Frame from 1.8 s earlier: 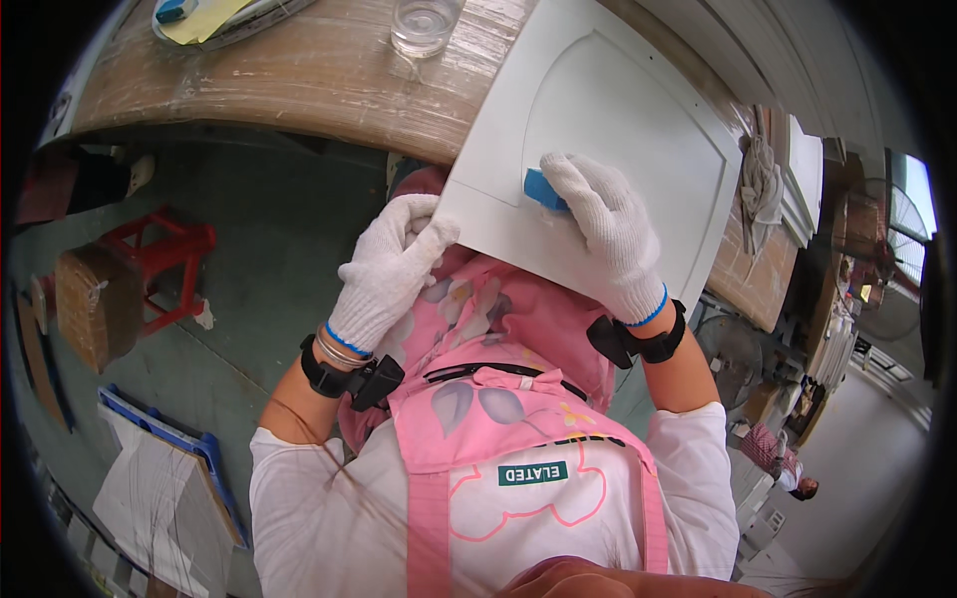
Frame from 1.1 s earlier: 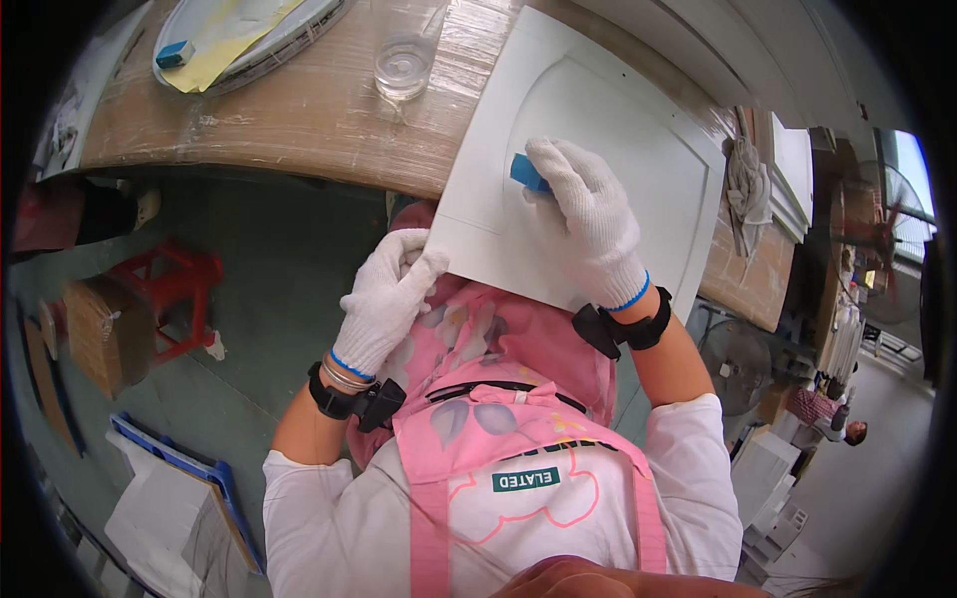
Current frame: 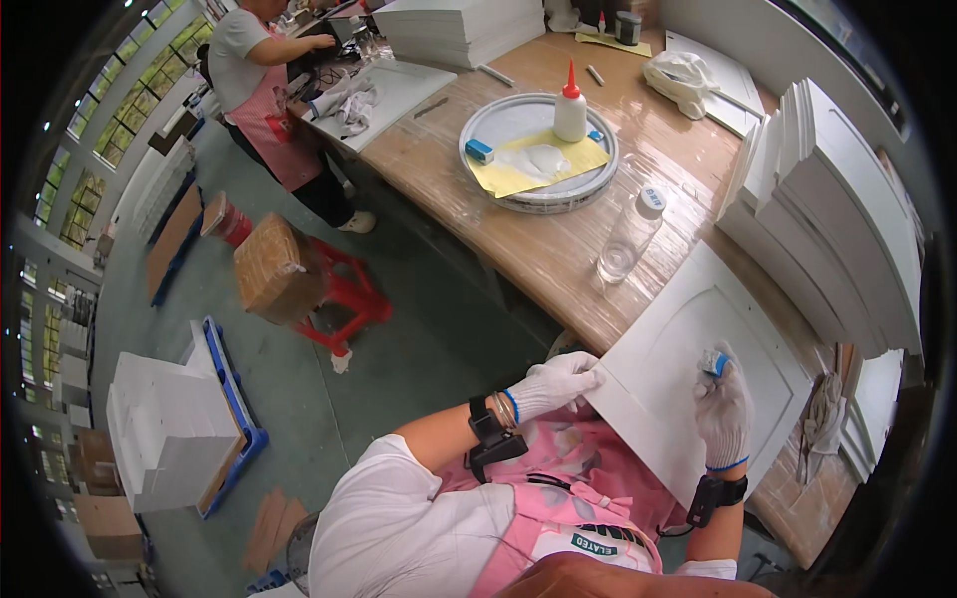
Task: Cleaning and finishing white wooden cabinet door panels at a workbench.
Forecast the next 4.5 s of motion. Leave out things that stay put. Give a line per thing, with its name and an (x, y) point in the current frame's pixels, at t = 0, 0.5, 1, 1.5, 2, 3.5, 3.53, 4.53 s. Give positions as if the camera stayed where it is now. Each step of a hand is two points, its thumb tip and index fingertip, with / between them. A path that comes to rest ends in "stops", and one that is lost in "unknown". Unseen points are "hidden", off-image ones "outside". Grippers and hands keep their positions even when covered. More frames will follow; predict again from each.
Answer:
white cabinet door panel: (706, 374) (696, 383) (704, 387) (702, 395) (701, 385) (693, 384) stops
small blue block: (715, 363) (716, 362) (717, 350) (718, 343) (725, 313) (713, 304) stops
left hand: (603, 374)/(602, 378) (594, 408)/(586, 408) (590, 408)/(583, 407) (585, 407)/(579, 411) (591, 408)/(583, 413) (593, 414)/(592, 418) stops
right hand: (730, 363)/(719, 344) (731, 362)/(718, 341) (732, 354)/(718, 336) (736, 342)/(713, 327) (739, 307)/(723, 312) (723, 287)/(717, 309) stops

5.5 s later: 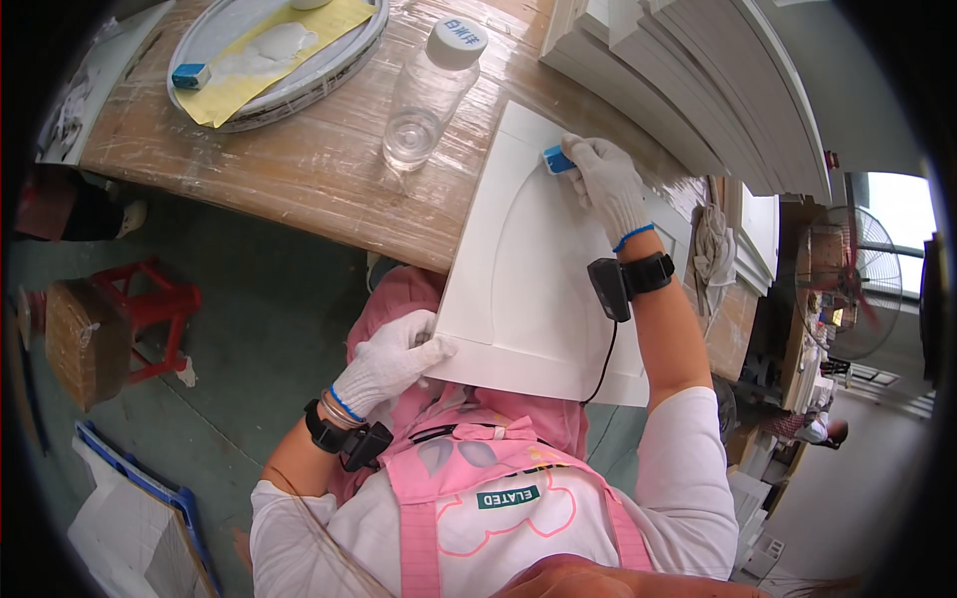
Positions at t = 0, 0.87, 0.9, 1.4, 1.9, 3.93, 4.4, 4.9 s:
white cabinet door panel: (561, 263) (562, 264) (561, 264) (559, 262) hidden (571, 266) (605, 282) (605, 282)
small blue block: (558, 158) (559, 161) (558, 162) (551, 164) (570, 150) (584, 156) (442, 311) (247, 80)
right hand: (566, 137)/(568, 161) (569, 141)/(568, 161) (565, 142)/(567, 163) (562, 147)/(566, 162) (572, 159)/(583, 128) (590, 168)/(594, 152) (439, 366)/(421, 337) (626, 317)/(598, 329)

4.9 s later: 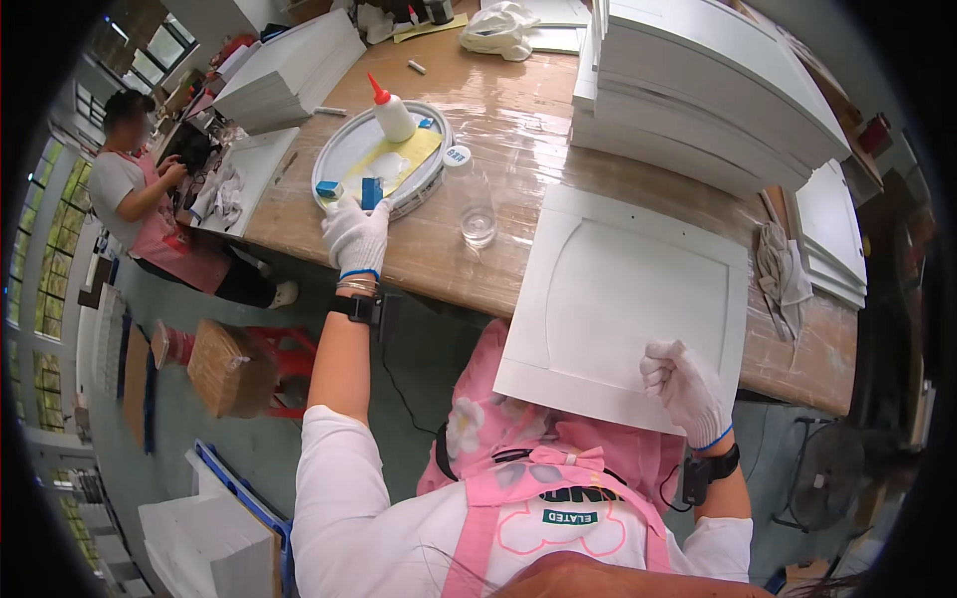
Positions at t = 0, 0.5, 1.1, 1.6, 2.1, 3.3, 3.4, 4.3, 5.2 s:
white cabinet door panel: (631, 305) (637, 310) (645, 321) (645, 313) (679, 350) (618, 344) (619, 344) (624, 335) (617, 328)
left hand: (386, 205)/(351, 205) (384, 204)/(350, 187) (499, 306)/(499, 319) (485, 320)/(494, 313) (503, 276)/(506, 252) (480, 359)/(488, 352) (483, 356)/(491, 353) (481, 352)/(490, 345) (478, 342)/(486, 340)
right hand: (672, 340)/(650, 356) (742, 369)/(722, 371) (733, 367)/(730, 369) (727, 374)/(729, 363) (780, 375)/(791, 346) (725, 367)/(733, 336) (724, 368)/(732, 336) (729, 370)/(735, 340) (768, 314)/(772, 314)

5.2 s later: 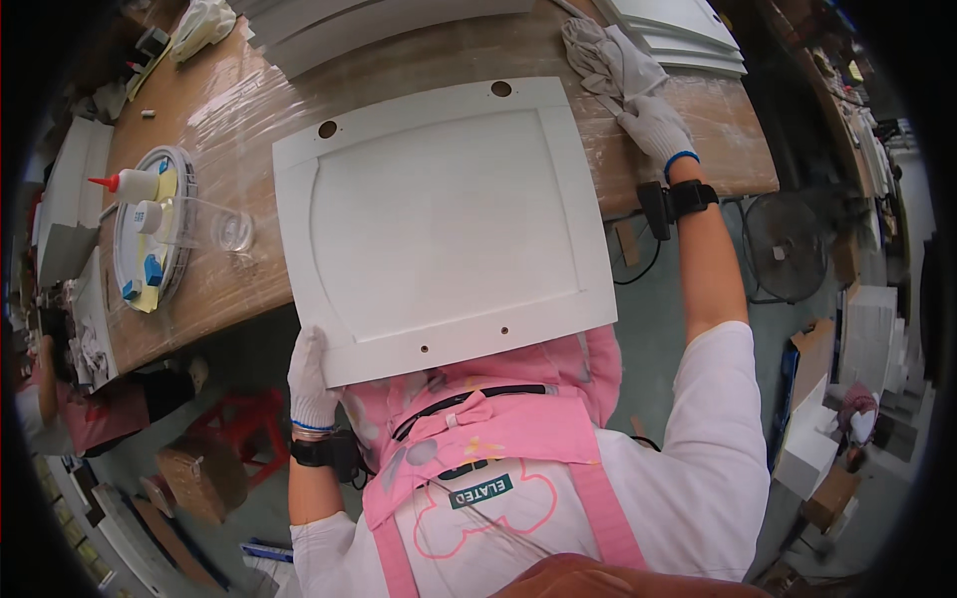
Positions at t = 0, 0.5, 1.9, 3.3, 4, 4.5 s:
white cabinet door panel: (444, 221) (453, 184) (467, 181) (474, 176) (461, 177) (461, 176)
small brown sandpaper piece: hidden (625, 193) (600, 225) (604, 210) (481, 264) (492, 265)
left hand: (311, 329)/(322, 319) (341, 295)/(348, 284) (343, 287)/(349, 274) (356, 285)/(356, 270) (362, 284)/(365, 269) (362, 283)/(375, 264)
right hand: (622, 115)/(629, 113) (637, 206)/(629, 195) (613, 247)/(619, 213) (629, 239)/(622, 207) (523, 286)/(505, 248) (529, 293)/(516, 253)

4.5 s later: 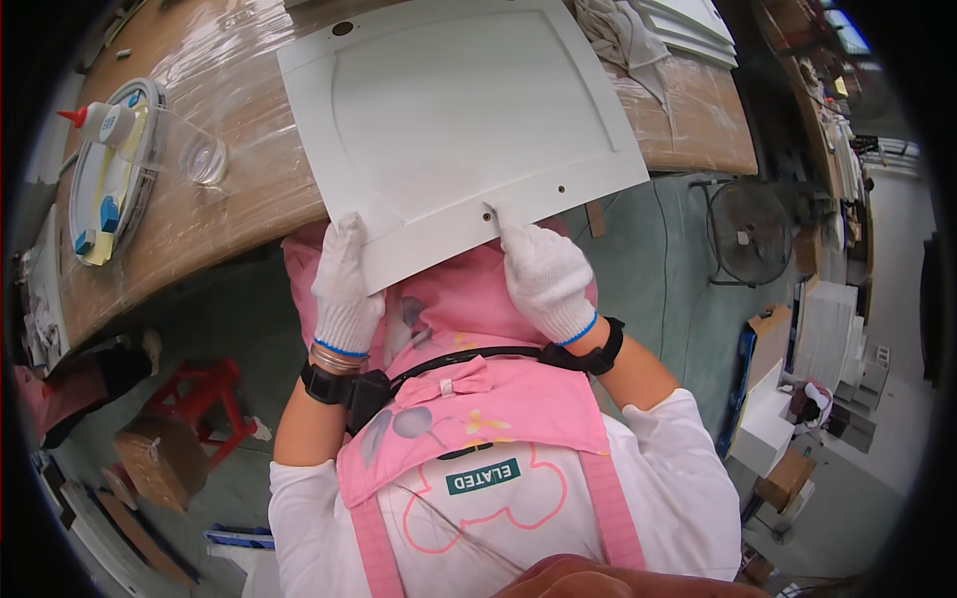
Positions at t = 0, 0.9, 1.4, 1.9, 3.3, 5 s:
small brown sandpaper piece: (489, 209) (509, 192) (424, 248) (454, 233) (415, 229) (433, 207)
left hand: (346, 222)/(359, 204) (348, 221)/(363, 207) (354, 232)/(369, 215) (353, 229)/(370, 213) (350, 226)/(372, 212) (356, 240)/(373, 222)
right hand: (525, 241)/(517, 197) (521, 237)/(520, 183) (469, 280)/(443, 228) (491, 267)/(461, 225) (462, 247)/(424, 208) (466, 205)/(436, 194)

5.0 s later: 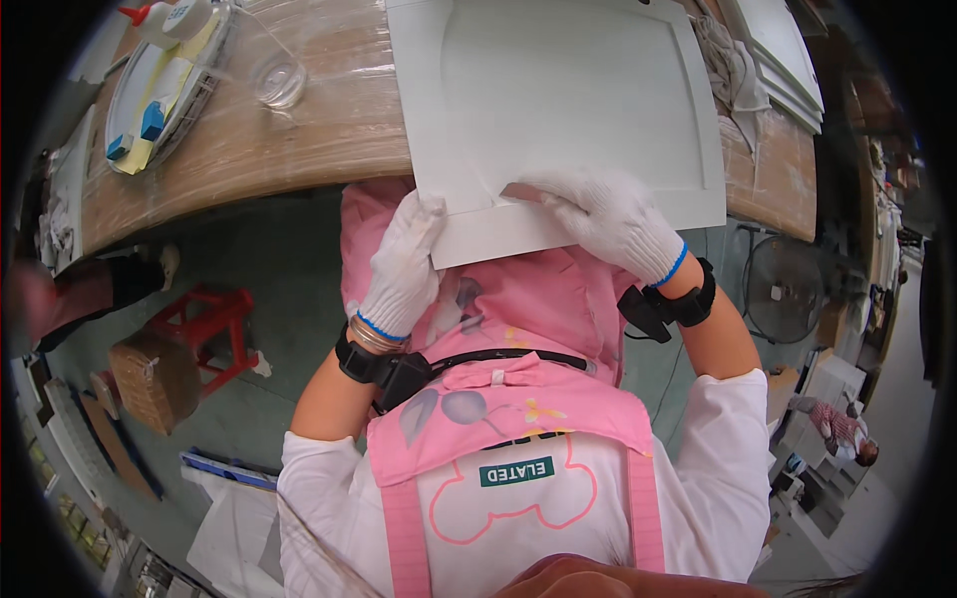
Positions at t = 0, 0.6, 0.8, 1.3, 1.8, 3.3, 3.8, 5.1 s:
small brown sandpaper piece: (522, 193) (520, 183) (513, 195) (518, 197) (527, 189) (502, 205) (475, 263) (492, 224)
left hand: (430, 205)/(449, 190) (426, 207)/(444, 193) (425, 207)/(443, 192) (423, 211)/(438, 194) (426, 211)/(441, 192) (423, 214)/(434, 195) (381, 225)/(425, 213) (413, 239)/(406, 212)
right hand: (557, 201)/(528, 181) (559, 187)/(526, 177) (548, 196)/(518, 182) (557, 195)/(520, 183) (566, 191)/(533, 175) (536, 219)/(513, 186) (534, 262)/(505, 234) (532, 260)/(514, 218)

